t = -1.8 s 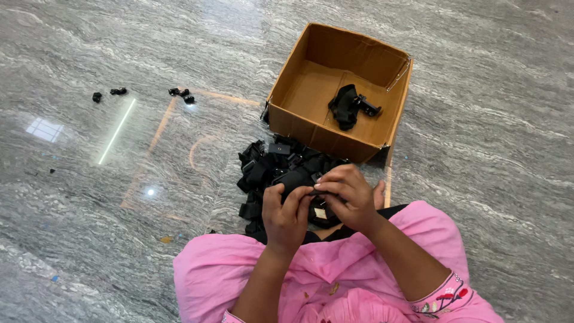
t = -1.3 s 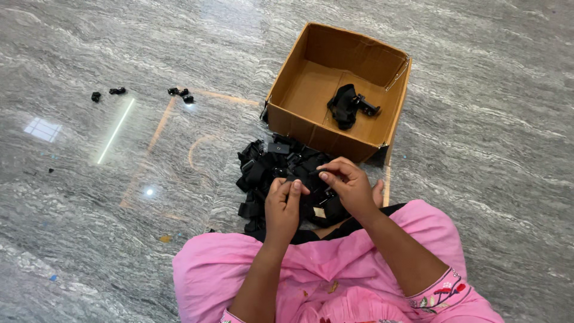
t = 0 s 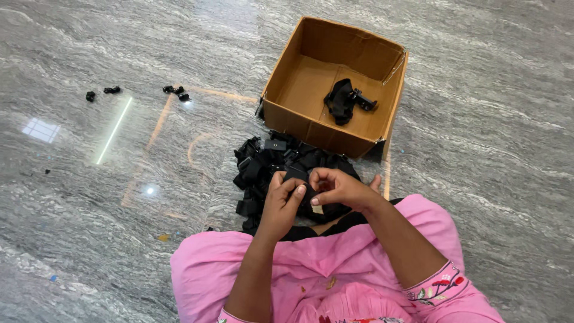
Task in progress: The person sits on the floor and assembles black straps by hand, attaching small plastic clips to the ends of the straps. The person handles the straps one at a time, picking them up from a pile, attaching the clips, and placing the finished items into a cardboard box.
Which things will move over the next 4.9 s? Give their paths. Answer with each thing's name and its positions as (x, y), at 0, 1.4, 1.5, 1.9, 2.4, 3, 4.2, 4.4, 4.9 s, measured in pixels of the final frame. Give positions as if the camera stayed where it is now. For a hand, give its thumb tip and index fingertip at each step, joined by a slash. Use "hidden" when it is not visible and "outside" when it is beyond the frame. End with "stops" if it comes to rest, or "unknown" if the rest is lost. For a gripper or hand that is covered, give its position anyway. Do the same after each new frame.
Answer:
black strap with mount plate: (299, 182) (308, 185) (309, 185) (306, 186) (300, 186) (305, 186) (265, 178) (250, 191) (250, 188)
left hand: (303, 187)/(305, 187) (311, 185)/(305, 180) (316, 190)/(310, 184) (306, 185)/(305, 178) (296, 178)/(302, 181) (300, 181)/(306, 175) (244, 180)/(242, 180) (225, 183)/(220, 181) (224, 177)/(224, 177)
right hand: (313, 202)/(317, 193) (309, 177)/(316, 172) (311, 177)/(317, 171) (314, 179)/(315, 173) (308, 184)/(304, 174) (311, 181)/(310, 172) (351, 141)/(348, 138) (328, 170)/(327, 167) (317, 208)/(317, 207)

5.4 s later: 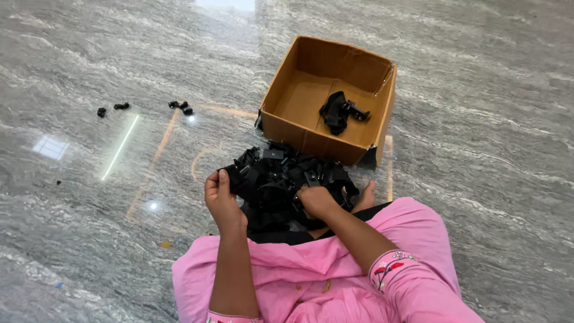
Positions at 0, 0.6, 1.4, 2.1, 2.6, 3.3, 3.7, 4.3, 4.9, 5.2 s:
black strap with mount plate: (242, 183) (239, 180) (245, 173) (255, 170) (289, 190) (296, 192) (298, 191) (296, 189) (297, 188) (288, 185)
small black plastic clip: hidden hidden hidden (278, 161) (295, 179) (294, 181) (296, 181) (294, 180) (298, 181) (287, 176)
left hand: (222, 172)/(223, 172) (215, 167)/(220, 167) (226, 164)/(229, 165) (264, 169)/(264, 164) (292, 189)/(290, 176) (289, 189)/(289, 180) (292, 187)/(290, 180) (291, 187)/(288, 177) (296, 194)/(291, 182) (276, 182)/(275, 179)
right hand: (305, 200)/(303, 197) (273, 167)/(273, 159) (260, 150)/(256, 145) (292, 162)/(285, 157) (302, 184)/(301, 179) (303, 182)/(298, 177) (302, 183)/(299, 177) (303, 185)/(300, 174) (307, 175)/(306, 171) (316, 170)/(313, 166)

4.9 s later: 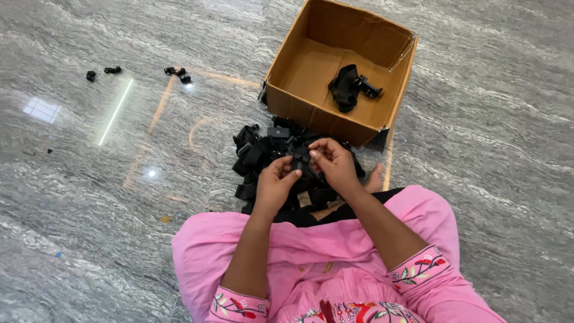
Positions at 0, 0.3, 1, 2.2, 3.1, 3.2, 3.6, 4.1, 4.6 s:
black strap with mount plate: (301, 166) (292, 163) (254, 165) (288, 175) (303, 164) (300, 165) (293, 174) (305, 163) (307, 157)
small black plastic clip: (302, 159) (291, 153) (217, 159) hidden hidden hidden hidden hidden hidden
left hand: (299, 172)/(295, 160) (279, 159)/(279, 155) (200, 157)/(202, 156) (237, 160)/(238, 156) (285, 162)/(284, 162) (283, 161)/(283, 160) (282, 162)/(282, 159) (296, 169)/(297, 162) (283, 164)/(285, 154)
right hand: (312, 153)/(311, 149) (321, 148)/(319, 144) (316, 164)/(311, 157) (334, 171)/(326, 141) (312, 181)/(307, 142) (312, 179)/(307, 146) (302, 179)/(300, 173) (317, 160)/(317, 158) (332, 152)/(328, 148)

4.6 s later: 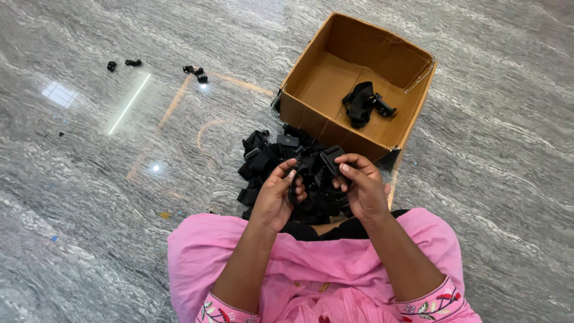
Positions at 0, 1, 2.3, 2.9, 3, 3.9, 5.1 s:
black strap with mount plate: (318, 169) (306, 179) (305, 184) (310, 186) (311, 184) (322, 177) (326, 178)
left hand: (293, 173)/(296, 163) (282, 177)/(286, 158) (289, 186)/(294, 179) (298, 187)/(308, 180) (305, 185)/(313, 173) (315, 198)/(329, 193) (319, 196)/(317, 192)
right hand: (344, 167)/(340, 162) (321, 192)/(315, 170) (315, 197)/(314, 182) (312, 194)/(316, 181) (315, 193)/(318, 180) (330, 181)/(333, 170) (338, 188)/(345, 180)

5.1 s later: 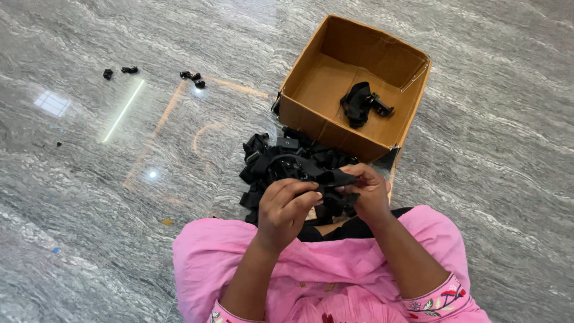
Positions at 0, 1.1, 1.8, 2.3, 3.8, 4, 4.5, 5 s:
black strap with mount plate: (325, 179) (328, 195) (319, 192) (322, 186) (319, 191) (321, 197) (317, 183) (314, 183)
left hand: (319, 199)/(317, 195) (317, 213)/(310, 207) (314, 210)/(315, 203) (313, 207)/(318, 203) (313, 198)/(309, 192) (307, 189)/(309, 183) (331, 199)/(309, 161) (305, 177)/(308, 166)
right hand: (338, 189)/(344, 180) (342, 195)/(348, 187) (330, 202)/(327, 189) (333, 202)/(332, 194) (329, 196)/(324, 186) (335, 192)/(323, 180) (323, 186)/(322, 170) (323, 180)/(324, 169)

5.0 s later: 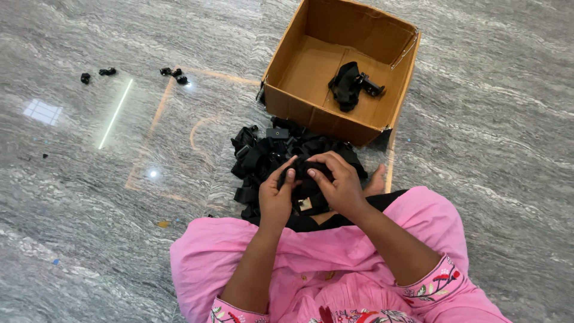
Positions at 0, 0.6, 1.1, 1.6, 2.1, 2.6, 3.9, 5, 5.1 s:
left hand: (293, 170)/(296, 158) (294, 166)/(297, 158) (301, 167)/(300, 163) (301, 170)/(298, 166) (297, 168)/(295, 166) (287, 167)/(285, 168) (302, 174)/(302, 169) (309, 180)/(301, 171) (310, 180)/(301, 171)

